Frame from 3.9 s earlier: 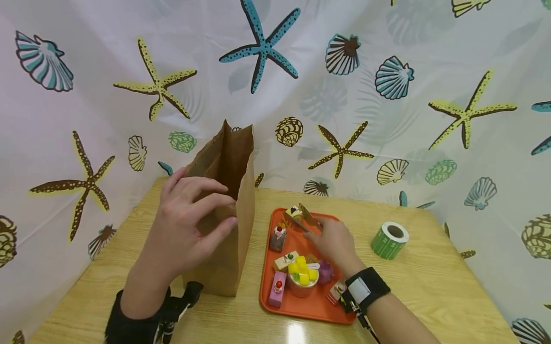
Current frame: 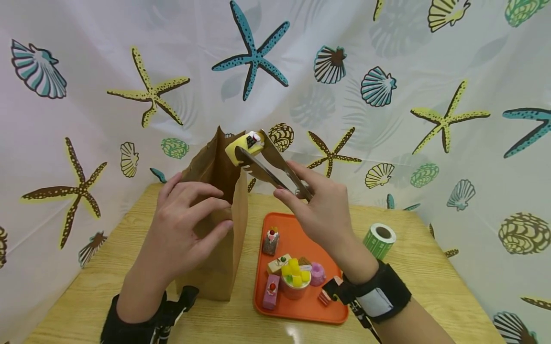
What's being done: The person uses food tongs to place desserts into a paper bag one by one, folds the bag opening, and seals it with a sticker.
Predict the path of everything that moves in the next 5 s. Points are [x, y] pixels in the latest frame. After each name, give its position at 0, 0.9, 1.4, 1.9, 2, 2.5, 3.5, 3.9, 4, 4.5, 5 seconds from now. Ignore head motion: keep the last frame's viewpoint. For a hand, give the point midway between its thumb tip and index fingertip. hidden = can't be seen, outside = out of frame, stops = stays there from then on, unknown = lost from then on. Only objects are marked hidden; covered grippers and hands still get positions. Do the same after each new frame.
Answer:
metal food tongs: [272, 165] [245, 169] [250, 164] [269, 165] [273, 166] [288, 175] [293, 194] [293, 198] [292, 199] [290, 209] [288, 218]
yellow cake roll: [244, 147] [215, 167] hidden hidden hidden hidden hidden hidden hidden hidden hidden
right hand: [281, 178] [256, 178] [262, 175] [278, 175] [282, 176] [295, 183] [301, 199] [301, 203] [300, 203] [297, 211] [296, 220]

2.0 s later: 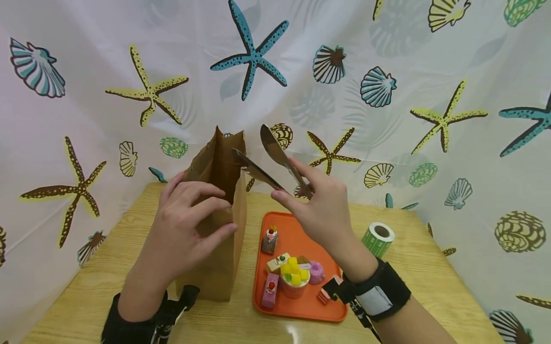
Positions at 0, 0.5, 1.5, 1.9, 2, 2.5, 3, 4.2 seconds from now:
metal food tongs: [272, 166] [286, 175] [292, 194] [292, 198] [291, 199] [289, 209] [287, 217] [284, 229]
right hand: [281, 176] [294, 184] [299, 199] [299, 203] [299, 203] [295, 211] [295, 220] [292, 231]

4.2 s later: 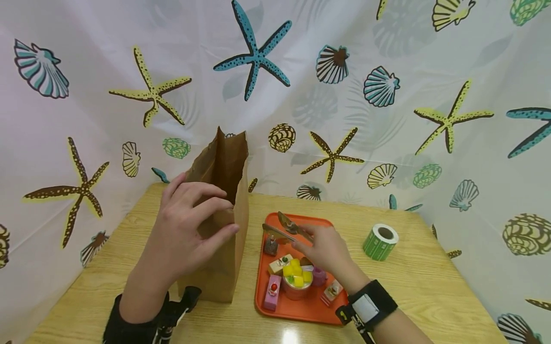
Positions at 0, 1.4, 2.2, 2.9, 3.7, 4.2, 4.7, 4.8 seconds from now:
metal food tongs: [287, 230] [291, 232] [299, 218] [307, 198] [307, 175] [301, 162] [283, 153] [279, 152]
brown chocolate cake slice: [271, 245] [274, 242] [282, 225] [286, 205] [282, 181] [268, 164] [241, 156] [235, 156]
right hand: [295, 232] [296, 234] [306, 221] [315, 205] [316, 185] [310, 170] [291, 162] [287, 162]

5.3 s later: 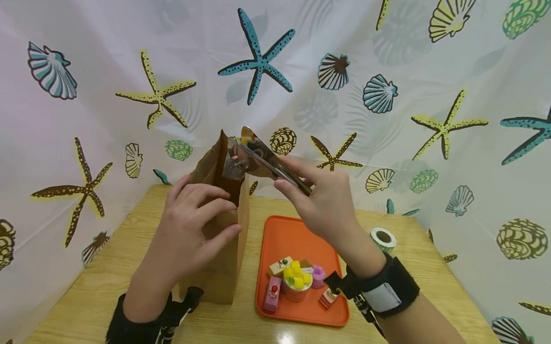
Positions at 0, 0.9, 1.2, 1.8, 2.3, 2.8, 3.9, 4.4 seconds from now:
metal food tongs: [269, 161] [288, 167] [293, 172] [299, 189] [309, 201] [325, 220] [334, 244] [337, 253]
right hand: [277, 171] [296, 176] [299, 184] [309, 200] [317, 208] [330, 226] [339, 248] [343, 256]

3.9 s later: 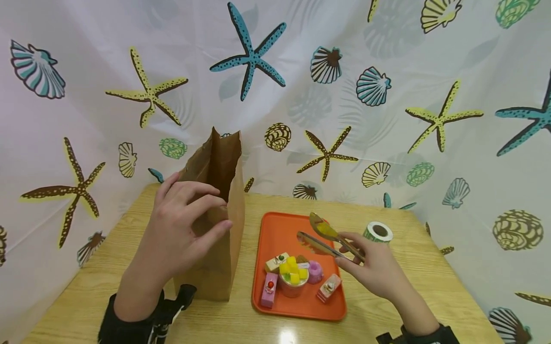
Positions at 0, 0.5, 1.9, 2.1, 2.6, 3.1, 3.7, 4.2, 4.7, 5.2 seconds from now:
metal food tongs: [329, 239] [333, 249] [333, 263] [332, 264] [330, 255] [336, 243] [336, 218] [330, 201] [321, 189] [308, 180]
purple round dessert: [314, 271] [314, 271] [314, 271] [316, 272] [317, 264] [321, 248] [316, 220] [306, 202] [294, 188] [278, 180]
left hand: [233, 214] [233, 213] [233, 213] [232, 213] [232, 213] [232, 213] [232, 213] [233, 214] [232, 212] [222, 207]
right hand: [334, 243] [338, 251] [337, 266] [335, 267] [339, 259] [344, 245] [343, 222] [336, 207] [327, 196] [316, 187]

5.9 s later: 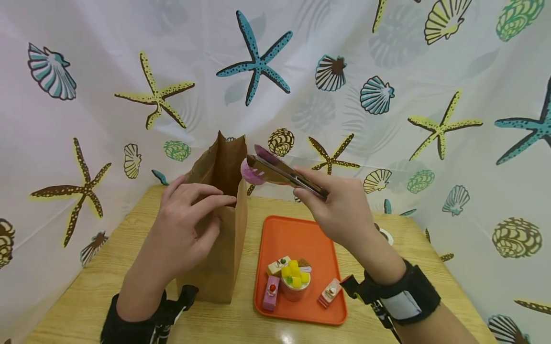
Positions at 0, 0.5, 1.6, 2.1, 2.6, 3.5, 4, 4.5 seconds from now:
metal food tongs: [282, 172] [262, 169] [245, 174] [261, 170] [281, 176] [293, 196] [299, 218] [310, 237]
purple round dessert: [253, 170] [231, 168] hidden hidden hidden hidden hidden hidden
right hand: [294, 180] [275, 178] [261, 184] [272, 181] [290, 187] [301, 205] [308, 225] [316, 242]

